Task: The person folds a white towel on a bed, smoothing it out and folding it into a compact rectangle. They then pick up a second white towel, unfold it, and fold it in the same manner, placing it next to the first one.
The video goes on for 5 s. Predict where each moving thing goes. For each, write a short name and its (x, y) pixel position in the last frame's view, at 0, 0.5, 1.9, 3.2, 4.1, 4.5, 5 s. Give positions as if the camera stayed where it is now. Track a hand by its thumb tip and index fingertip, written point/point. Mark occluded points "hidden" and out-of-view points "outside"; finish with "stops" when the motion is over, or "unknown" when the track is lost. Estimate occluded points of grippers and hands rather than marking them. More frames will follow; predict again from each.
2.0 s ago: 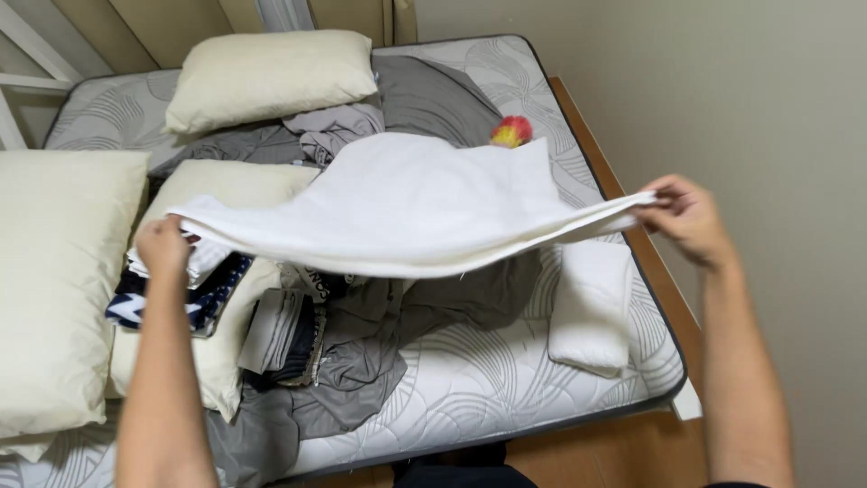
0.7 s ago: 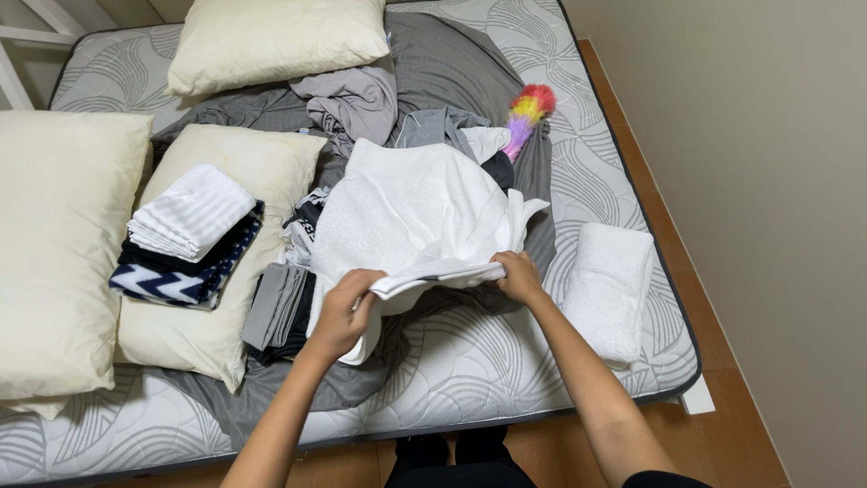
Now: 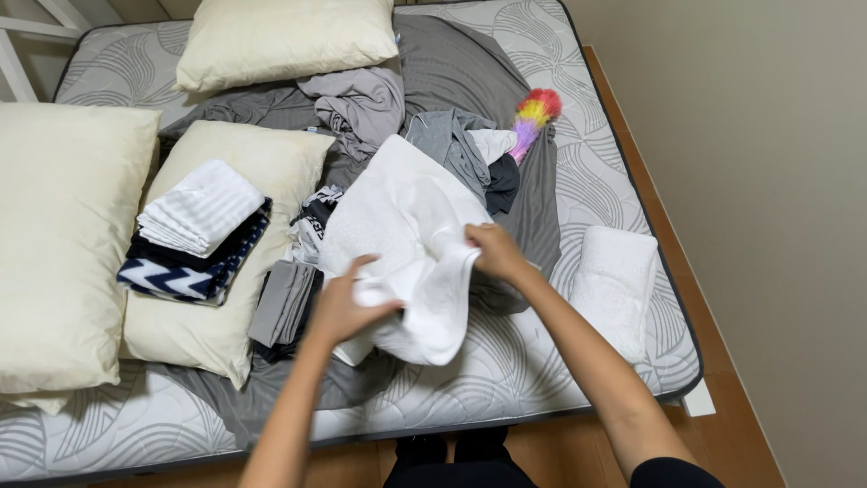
white towel with black label: (404, 244) (404, 246) (442, 252) (408, 65) (446, 272) (455, 268) (443, 263)
left hand: (403, 309)/(377, 258) (467, 282)/(467, 262) (314, 274)/(304, 272) outside (275, 308)/(286, 306) (321, 223)/(324, 226) (336, 200)/(336, 206)
right hand: (467, 252)/(472, 242) (469, 275)/(485, 266) (628, 205)/(628, 198) outside (637, 287)/(626, 287) (617, 243)/(615, 242) (566, 207)/(565, 210)

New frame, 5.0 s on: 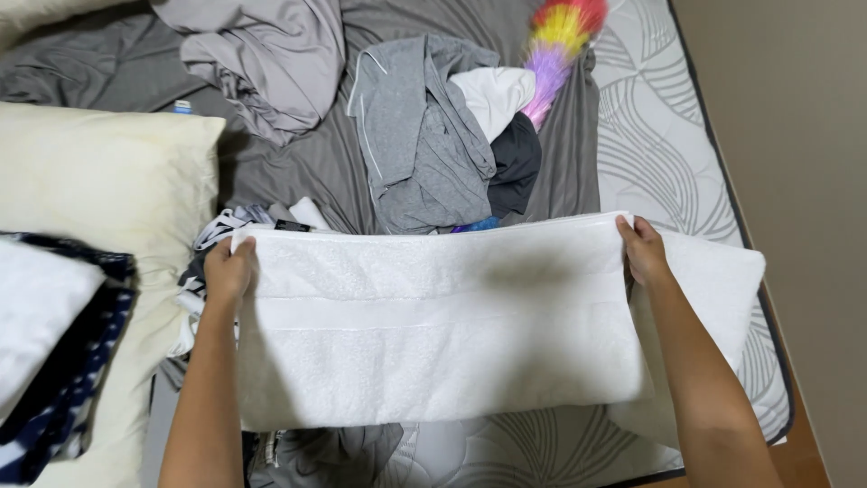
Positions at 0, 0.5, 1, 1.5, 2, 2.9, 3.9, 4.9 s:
white towel with black label: (440, 325) (441, 317) (440, 351) (440, 355) (464, 398) (522, 460) (442, 295) (433, 281)
left hand: (251, 238)/(254, 242) (272, 240)/(271, 239) (251, 383)/(250, 367) (234, 402)/(229, 385) (84, 485)/outside (35, 416)/outside (262, 416)/(271, 403) (364, 376)/(372, 346)
right hand: (625, 214)/(619, 214) (599, 225)/(599, 227) (596, 255)/(599, 257) (594, 233)/(593, 231) (861, 276)/(862, 272) outside (660, 369)/(661, 346) (519, 352)/(499, 328)

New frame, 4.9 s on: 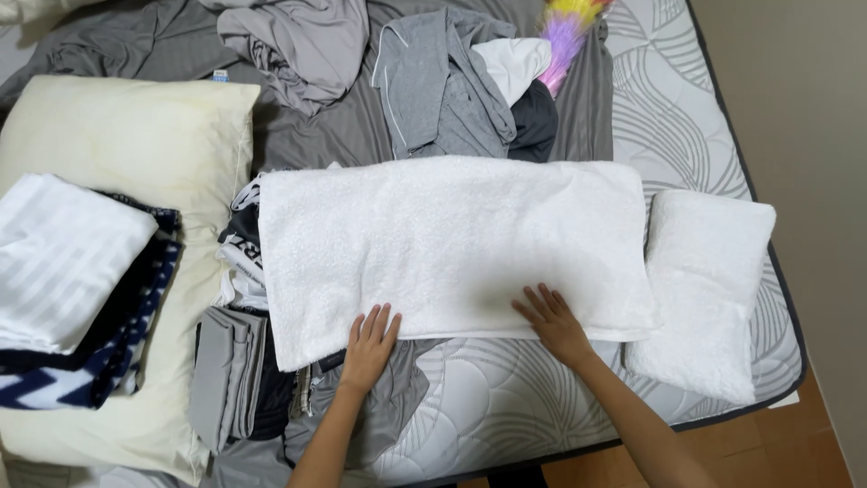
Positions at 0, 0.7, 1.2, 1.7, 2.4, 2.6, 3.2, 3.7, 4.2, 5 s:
white towel with black label: (454, 255) (448, 260) (458, 252) (456, 253) (459, 261) (438, 275) (364, 269) (367, 263) (350, 273) (359, 274)
left hand: (390, 340)/(397, 313) (378, 342)/(388, 329) (443, 255)/(416, 210) (513, 291)/(469, 250) (477, 354)/(454, 317) (412, 344)/(403, 326) (314, 319)/(259, 288) (289, 319)/(283, 296) (313, 334)/(319, 323) (327, 267)/(344, 267)
right hand: (534, 322)/(515, 299) (532, 334)/(522, 315) (546, 232)/(565, 195) (600, 226)/(649, 220) (620, 278)/(623, 251) (556, 272)/(561, 233) (340, 354)/(355, 311) (327, 360)/(310, 338) (315, 385)/(300, 367) (361, 380)/(334, 348)

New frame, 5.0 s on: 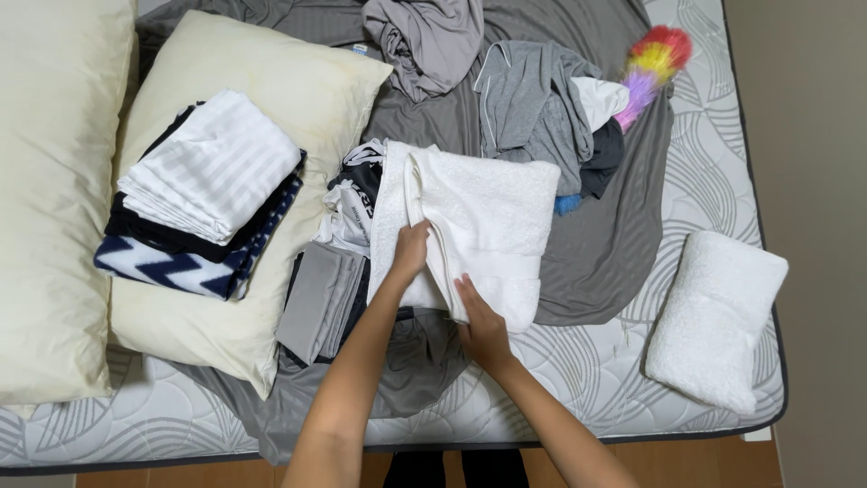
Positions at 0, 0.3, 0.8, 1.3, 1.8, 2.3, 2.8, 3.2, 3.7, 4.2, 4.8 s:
white towel with black label: (467, 235) (479, 240) (480, 243) (458, 235) (454, 229) (463, 231) (474, 224) (549, 277) (556, 284) (570, 288) (565, 288)
left hand: (426, 228)/(435, 234) (448, 213)/(444, 179) (426, 202)/(426, 174) (419, 158)/(414, 143) (396, 200)/(376, 175) (424, 235)/(383, 235) (434, 217)/(409, 214) (502, 277)/(484, 267) (531, 271)/(502, 255) (527, 273)/(498, 258) (511, 277)/(489, 265)
right hand: (465, 317)/(459, 280) (500, 331)/(490, 294) (475, 333)/(456, 306) (400, 313)/(387, 284) (408, 307)/(386, 279) (516, 286)/(537, 277) (534, 268)/(526, 258) (608, 322)/(602, 305) (615, 278)/(601, 289) (637, 292)/(642, 296) (587, 289)/(605, 261)

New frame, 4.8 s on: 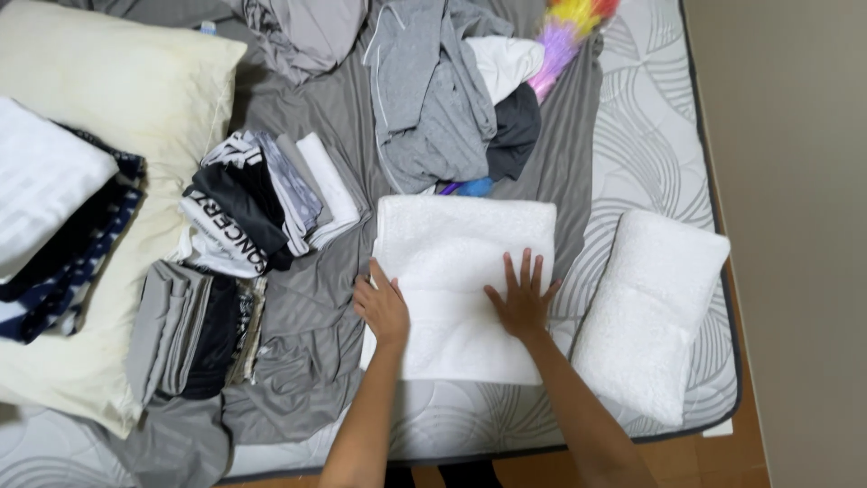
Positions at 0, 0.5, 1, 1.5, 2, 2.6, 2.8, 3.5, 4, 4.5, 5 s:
white towel with black label: (461, 287) (457, 283) (456, 285) (469, 277) (524, 230) (430, 301) (426, 300) (436, 299) (442, 299) (454, 269) (445, 273)
left hand: (398, 280)/(373, 267) (484, 316)/(458, 248) (479, 319)/(453, 255) (427, 328)/(409, 285) (412, 332)/(390, 291) (327, 376)/(331, 340) (303, 322)/(300, 320) (344, 292)/(376, 276) (337, 308)/(369, 283) (365, 273)/(356, 260) (368, 258)/(350, 269)
right hand: (486, 287)/(508, 253) (483, 254)/(493, 219) (489, 316)/(517, 281) (527, 297)/(535, 298) (556, 280)/(570, 217) (418, 393)/(414, 381) (424, 366)/(431, 349) (494, 325)/(494, 299) (510, 381)/(493, 347) (517, 316)/(529, 313) (528, 296)/(517, 309)

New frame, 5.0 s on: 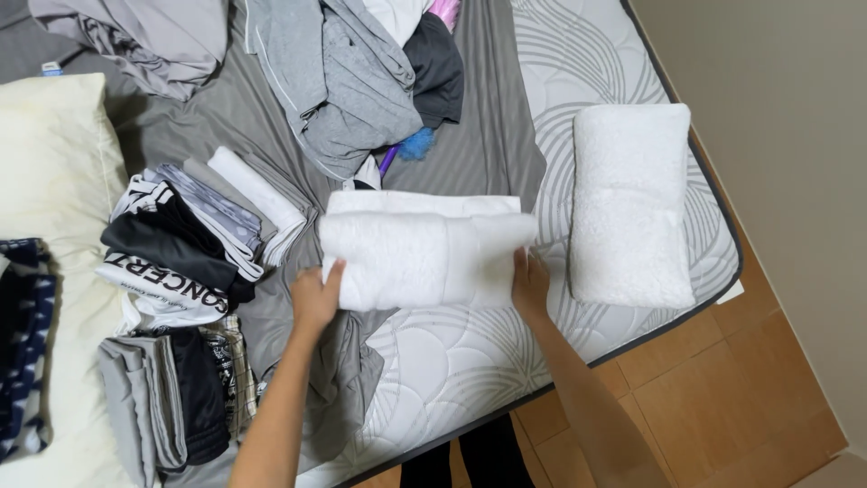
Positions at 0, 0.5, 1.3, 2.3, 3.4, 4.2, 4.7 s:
white towel with black label: (427, 252) (426, 269) (432, 277) (427, 277) (639, 232) (633, 242) (661, 240)
left hand: (341, 263)/(327, 279) (332, 299)/(336, 288) (341, 256)/(332, 263) (415, 305)/(405, 305) (613, 219)/(575, 218) (632, 220)/(591, 211) (679, 316)/(617, 230)
right hand: (519, 248)/(513, 265) (509, 299)/(513, 277) (499, 310)/(499, 310) (433, 262)/(452, 240) (677, 236)/(677, 223) (664, 237)/(664, 227) (631, 239)/(668, 191)

